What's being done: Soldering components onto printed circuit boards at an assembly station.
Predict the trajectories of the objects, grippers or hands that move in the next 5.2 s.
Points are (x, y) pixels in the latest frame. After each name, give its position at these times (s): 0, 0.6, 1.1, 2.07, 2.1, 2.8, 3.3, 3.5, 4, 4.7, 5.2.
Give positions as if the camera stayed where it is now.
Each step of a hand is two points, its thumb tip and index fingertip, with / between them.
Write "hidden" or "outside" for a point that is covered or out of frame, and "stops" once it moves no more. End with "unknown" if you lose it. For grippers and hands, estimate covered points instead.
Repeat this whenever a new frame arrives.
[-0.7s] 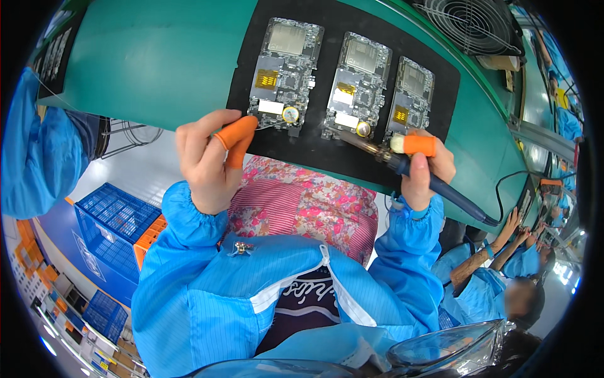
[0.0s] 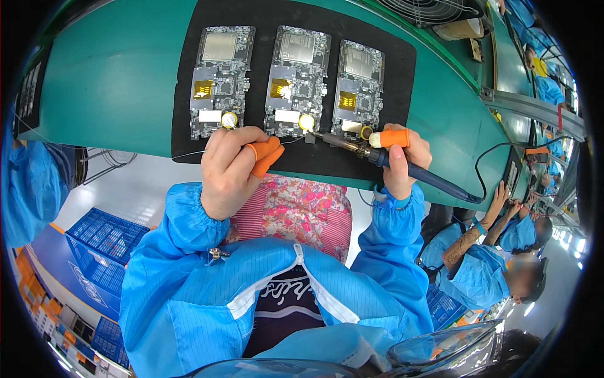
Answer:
soldering iron with dark blue handle: (382, 158) (378, 157) (376, 156) (380, 156) (382, 157) (376, 164) (369, 161) (368, 161) (373, 163) (425, 169) (415, 167)
thin silver solder wire: (196, 153) (199, 154) (212, 149) (206, 142) (206, 142) (199, 149) (204, 147) (204, 145) (195, 144) (256, 135) (258, 136)
left hand: (270, 152)/(264, 145) (271, 155)/(264, 153) (283, 149)/(284, 147) (275, 156)/(279, 155) (275, 157)/(279, 155) (269, 149)/(269, 137) (274, 150)/(273, 138) (273, 147)/(277, 138) (280, 143)/(270, 118) (330, 155)/(327, 146) (330, 151)/(329, 145)
right hand: (391, 146)/(385, 133) (385, 147)/(381, 135) (384, 146)/(380, 135) (386, 145)/(381, 134) (388, 146)/(383, 134) (388, 156)/(379, 139) (376, 153)/(372, 142) (375, 151)/(373, 139) (380, 153)/(376, 140) (441, 162)/(425, 150) (425, 161)/(415, 149)

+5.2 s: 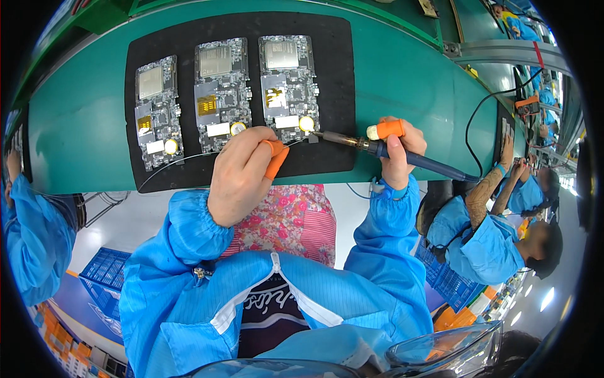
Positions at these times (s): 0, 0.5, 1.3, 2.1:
left hand: (279, 153)/(274, 147) (290, 152)/(289, 145) (269, 157)/(269, 151) (285, 147)/(282, 143)

